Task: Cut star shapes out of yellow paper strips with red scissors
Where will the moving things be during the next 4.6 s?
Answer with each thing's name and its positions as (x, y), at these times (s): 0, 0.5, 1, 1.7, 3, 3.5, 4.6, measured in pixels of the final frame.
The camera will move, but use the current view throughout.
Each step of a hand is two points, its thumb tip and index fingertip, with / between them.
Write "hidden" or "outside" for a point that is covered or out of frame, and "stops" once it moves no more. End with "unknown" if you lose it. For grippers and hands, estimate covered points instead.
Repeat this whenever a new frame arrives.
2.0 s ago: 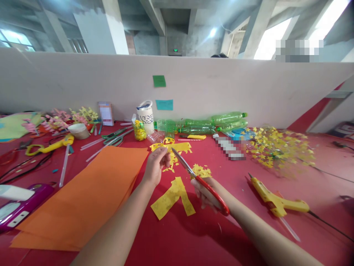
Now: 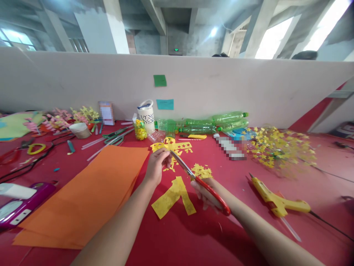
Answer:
red-handled scissors: (197, 180) (197, 180) (198, 180) (198, 180) (214, 162) (219, 163) (209, 168)
yellow paper strip: (171, 149) (178, 150) (178, 150) (177, 148) (197, 167) (201, 166) (191, 174)
right hand: (189, 185)/(201, 198) (189, 185)/(200, 198) (191, 182)/(199, 197) (189, 181)/(199, 198) (203, 167)/(207, 182) (205, 167)/(212, 184) (199, 173)/(206, 182)

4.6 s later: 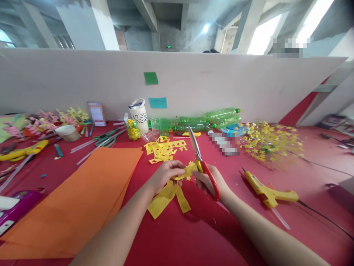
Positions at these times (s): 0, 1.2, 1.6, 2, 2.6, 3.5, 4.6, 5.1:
red-handled scissors: (202, 165) (193, 177) stops
yellow paper strip: (185, 172) (165, 145) (165, 146) (165, 147) (166, 147) (164, 148) hidden (167, 150)
left hand: (186, 171)/(185, 170) (167, 151)/(165, 157) (165, 152)/(162, 157) (168, 152)/(164, 157) (167, 151)/(165, 154) (163, 150)/(160, 156) unknown
right hand: (193, 171)/(200, 180) (184, 183)/(197, 190) (185, 181)/(192, 193) (185, 177)/(191, 193) (183, 178)/(195, 193) (183, 183)/(195, 193) (184, 181)/(194, 193) (183, 178)/(193, 194)

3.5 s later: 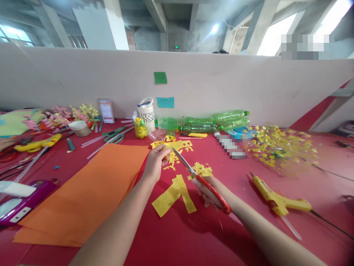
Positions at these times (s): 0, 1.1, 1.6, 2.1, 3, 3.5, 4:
yellow paper strip: (172, 147) hidden (175, 149) (175, 151) (173, 148) (166, 146) (159, 148)

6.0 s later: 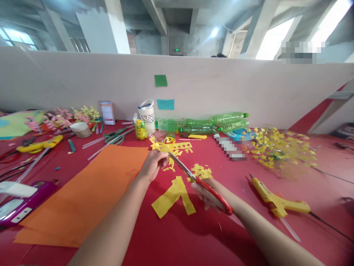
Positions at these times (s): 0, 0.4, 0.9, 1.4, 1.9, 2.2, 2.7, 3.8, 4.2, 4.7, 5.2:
yellow paper strip: (161, 146) (159, 147) (164, 151) (165, 151) (165, 151) (163, 151) (167, 145) (171, 141) stops
left hand: (168, 153)/(165, 162) (168, 152)/(169, 160) (173, 152)/(174, 161) (174, 152)/(175, 163) (173, 153)/(175, 162) (172, 152)/(174, 160) (172, 151)/(173, 156) (170, 151)/(170, 156) stops
right hand: (189, 187)/(202, 199) (189, 186)/(201, 197) (192, 181)/(199, 197) (191, 180)/(198, 198) (190, 179)/(200, 197) (189, 182)/(201, 196) stops

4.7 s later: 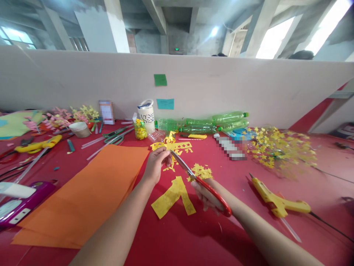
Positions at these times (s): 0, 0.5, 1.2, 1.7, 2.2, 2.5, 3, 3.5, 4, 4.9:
yellow paper strip: (170, 142) (170, 143) (166, 144) (167, 145) (169, 144) (173, 143) (175, 146) (176, 143) (177, 148) (178, 149)

